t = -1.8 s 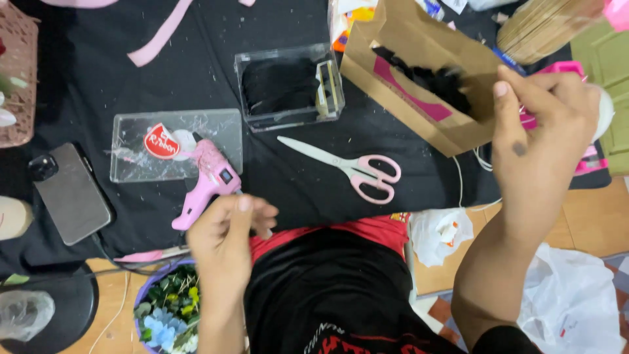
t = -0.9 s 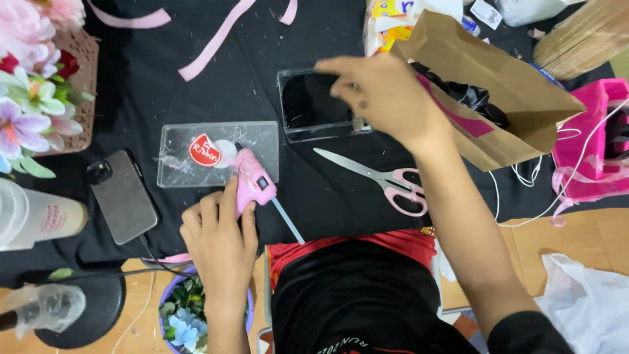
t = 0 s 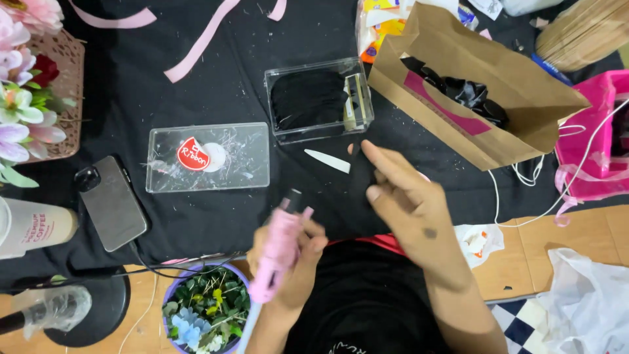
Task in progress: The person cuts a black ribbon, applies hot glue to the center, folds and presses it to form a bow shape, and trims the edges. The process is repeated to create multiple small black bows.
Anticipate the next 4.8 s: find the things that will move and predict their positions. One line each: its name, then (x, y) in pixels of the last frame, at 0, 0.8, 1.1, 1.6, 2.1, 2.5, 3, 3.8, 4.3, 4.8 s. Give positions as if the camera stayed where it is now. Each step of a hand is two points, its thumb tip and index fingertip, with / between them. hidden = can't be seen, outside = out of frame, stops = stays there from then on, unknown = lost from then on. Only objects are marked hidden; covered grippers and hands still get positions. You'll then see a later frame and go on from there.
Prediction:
pink hot glue gun: (278, 246) (280, 213) (279, 233) (327, 265) (332, 258) (330, 256) (329, 252) (324, 260) (327, 255) (330, 245)
black ribbon piece: (362, 182) (363, 225) (375, 224) (392, 204) (388, 210) (384, 208) (384, 204) stops
left hand: (324, 236)/(323, 234) (326, 211)/(325, 215) (321, 230)/(331, 247) (350, 277)/(334, 248) (353, 267)/(335, 241) (351, 265)/(334, 241) (348, 261)/(333, 238) (347, 265)/(327, 246) (349, 262)/(330, 241) (350, 245)/(330, 240)
right hand: (369, 189)/(364, 142) (361, 225)/(388, 227) (374, 220)/(403, 226) (386, 218)/(383, 192) (383, 227)/(376, 195) (381, 230)/(376, 194) (380, 230)/(374, 190) (377, 227)/(375, 185) stops

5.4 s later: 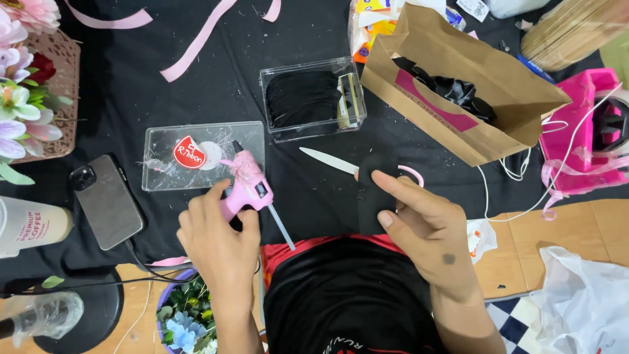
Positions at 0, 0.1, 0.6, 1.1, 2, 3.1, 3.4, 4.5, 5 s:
black ribbon piece: (375, 195) (374, 195) (356, 201) (353, 199) (363, 209) (362, 219) (362, 218) (351, 212) (348, 210)
left hand: (242, 213)/(227, 183) (240, 214)/(231, 183) (344, 235)/(354, 237) (338, 227)/(333, 227) (350, 232)/(351, 235) (354, 236)/(349, 245) (368, 265)/(337, 248) (338, 234)/(342, 235) (340, 232)/(321, 230)
right hand: (381, 213)/(378, 173) (380, 213)/(377, 173) (359, 226)/(362, 183) (364, 228)/(361, 183) (364, 227)/(363, 201) (361, 237)/(364, 212) (362, 228)/(363, 196) (351, 227)/(349, 194) (348, 232)/(342, 196)

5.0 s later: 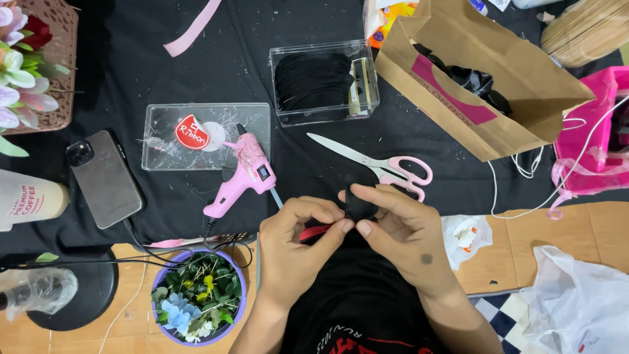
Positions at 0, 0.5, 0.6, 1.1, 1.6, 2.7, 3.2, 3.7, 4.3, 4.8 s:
black ribbon piece: (359, 202) (368, 192) (368, 195) (381, 206) (364, 208) (355, 226) (363, 218) (375, 202) (361, 201) (362, 202)
left hand: (349, 224)/(330, 221) (356, 213)/(352, 200) (361, 218)/(354, 200) (365, 225)/(362, 213) (346, 214)/(347, 211) (341, 218)/(327, 184) (361, 220)/(345, 179) (374, 221)/(344, 170) (362, 211)/(325, 163) (360, 213)/(341, 173)
right hand: (357, 224)/(353, 187) (363, 216)/(367, 181) (363, 216)/(370, 180) (369, 225)/(385, 196) (387, 221)/(399, 177) (370, 244)/(364, 239) (371, 226)/(377, 211) (385, 212)/(396, 215) (372, 225)/(389, 208) (373, 221)/(370, 216)

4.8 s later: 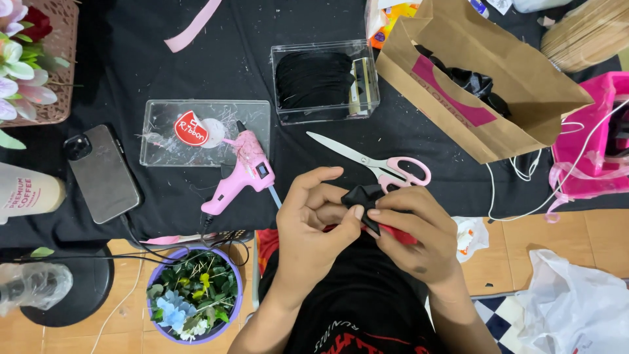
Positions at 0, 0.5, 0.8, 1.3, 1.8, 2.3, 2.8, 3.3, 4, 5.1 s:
black ribbon piece: (363, 201) (365, 202) (367, 206) (378, 194) (366, 200) (365, 211) (352, 204) (343, 203) (349, 208) (349, 202)
left hand: (360, 211)/(342, 170) (364, 213)/(348, 180) (366, 218)/(355, 182) (390, 214)/(382, 192) (362, 205)/(366, 209) (370, 223)/(367, 221) (354, 205)/(361, 210) (349, 203)/(356, 209) (357, 210)/(361, 215) (354, 203)/(357, 208)
right hand: (373, 220)/(370, 214) (378, 215)/(378, 215) (377, 216)/(392, 213) (386, 201)/(406, 185) (381, 215)/(404, 214) (384, 206)/(384, 215) (365, 215)/(363, 219) (398, 199)/(392, 227) (368, 214)/(364, 217) (417, 197)/(411, 207)

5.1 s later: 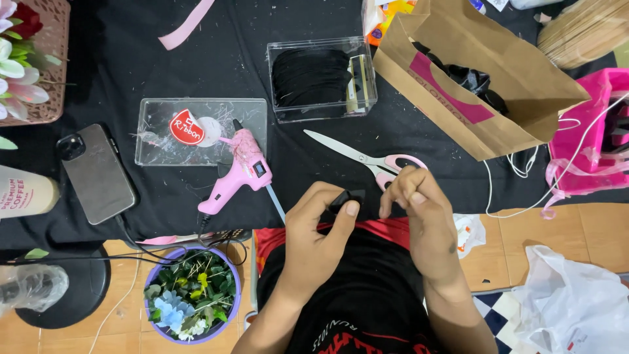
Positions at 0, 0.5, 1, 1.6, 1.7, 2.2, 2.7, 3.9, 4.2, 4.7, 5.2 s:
pink hot glue gun: (244, 166) (244, 166) (244, 166) (244, 166) (244, 166) (244, 166) (244, 166) (244, 166) (244, 166) (237, 173) (315, 209)
black ribbon piece: (347, 201) (356, 203) (352, 206) (386, 192) (385, 191) (378, 194) (387, 194) hidden hidden hidden hidden
black ribbon piece: hidden hidden hidden hidden hidden hidden hidden hidden hidden (361, 108) (360, 172)
left hand: (352, 202)/(355, 206) (363, 207)/(363, 208) (358, 210)/(359, 218) (302, 191)/(322, 232) (323, 194)/(338, 209) (355, 227)/(336, 262) (333, 224)/(339, 231) (260, 213)/(284, 225) (218, 196)/(251, 200) (242, 181)/(234, 146) (327, 213)/(314, 206)
right hand: (415, 195)/(408, 205) (373, 202)/(375, 211) (372, 210)/(363, 201) (404, 188)/(393, 193) (402, 189)/(392, 192) (393, 195)/(393, 198) (403, 196)/(405, 191) (319, 99)/(314, 85) (336, 64)/(324, 49) (380, 122)/(364, 119) (366, 180)/(355, 153)

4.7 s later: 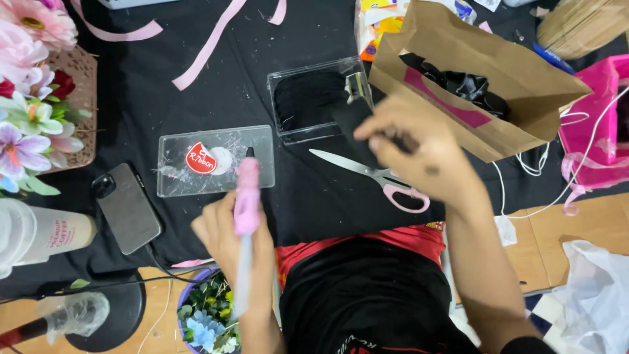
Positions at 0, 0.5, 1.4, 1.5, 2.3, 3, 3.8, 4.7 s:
pink hot glue gun: (247, 197) (325, 223) (322, 215) (322, 214) (325, 232) (281, 199) (240, 183) (240, 183)
black ribbon piece: (356, 126) (364, 185) (365, 186) (366, 186) (371, 185) (378, 193) (384, 198) (373, 198)
left hand: (252, 204)/(242, 172) (336, 227)/(323, 221) (329, 218)/(321, 216) (330, 217)/(321, 216) (333, 231)/(324, 230) (284, 213)/(266, 194) (368, 224)/(372, 218) (364, 228)/(351, 216)
right hand: (376, 137)/(359, 136) (371, 192)/(357, 167) (370, 195)/(358, 166) (370, 194)/(357, 164) (368, 203)/(359, 165) (390, 204)/(374, 171) (387, 213)/(393, 166) (368, 217)/(374, 177)

